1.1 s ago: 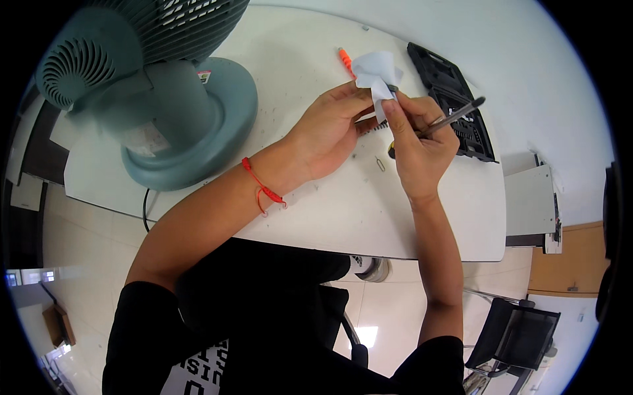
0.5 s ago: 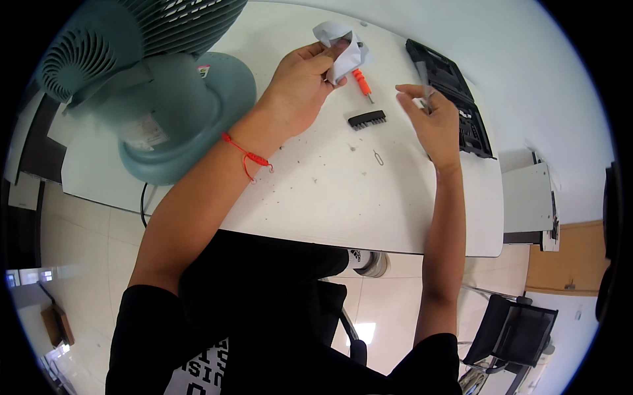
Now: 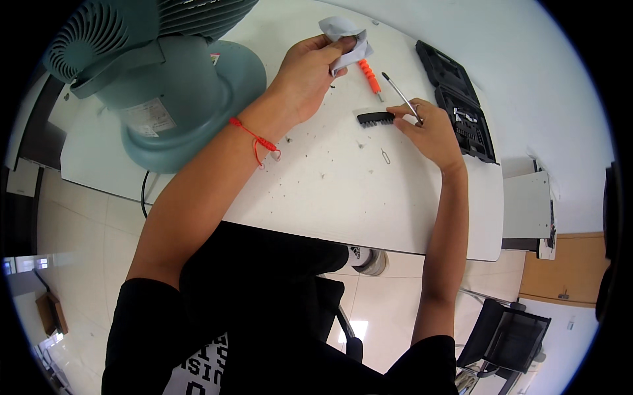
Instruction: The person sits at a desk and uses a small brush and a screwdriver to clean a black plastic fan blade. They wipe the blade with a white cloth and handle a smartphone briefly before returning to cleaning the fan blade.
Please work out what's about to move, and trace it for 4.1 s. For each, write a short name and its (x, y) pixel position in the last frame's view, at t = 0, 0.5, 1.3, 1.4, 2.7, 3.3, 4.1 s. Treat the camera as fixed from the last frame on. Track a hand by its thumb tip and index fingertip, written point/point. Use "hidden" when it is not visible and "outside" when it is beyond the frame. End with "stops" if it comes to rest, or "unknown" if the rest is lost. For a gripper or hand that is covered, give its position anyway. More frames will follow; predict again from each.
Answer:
white cloth: (348, 43) (361, 52) (366, 52) (368, 52) (381, 53) (375, 61) (387, 72)
screwdriver with yellow and black handle: (416, 118) (415, 122) (445, 121) (442, 121) (445, 124) (442, 128) (444, 131)
black screwdriver bit holder: (376, 118) (375, 122) (407, 73) (406, 73) (413, 73) (408, 77) (417, 80)
left hand: (348, 41)/(356, 44) (359, 48)/(370, 50) (367, 49)/(373, 56) (369, 49)/(374, 56) (376, 65)/(382, 64) (380, 66)/(385, 77) (390, 77)/(392, 82)
right hand: (400, 123)/(396, 113) (393, 132)/(396, 124) (406, 94)/(402, 86) (406, 95)/(402, 87) (402, 96)/(408, 90) (396, 99)/(403, 95) (403, 103)/(409, 104)

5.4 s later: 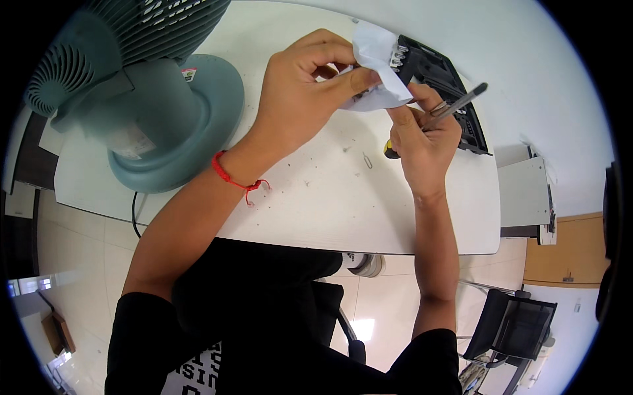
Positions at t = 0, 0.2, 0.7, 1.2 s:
white cloth: (378, 67) (374, 61) (363, 56) (368, 63)
left hand: (372, 77)/(366, 71) (368, 71)/(367, 66) (353, 63)/(360, 66) (361, 74)/(365, 79)
right hand: (388, 105)/(395, 86) (393, 98)/(395, 91) (392, 102)/(394, 94) (404, 102)/(402, 91)

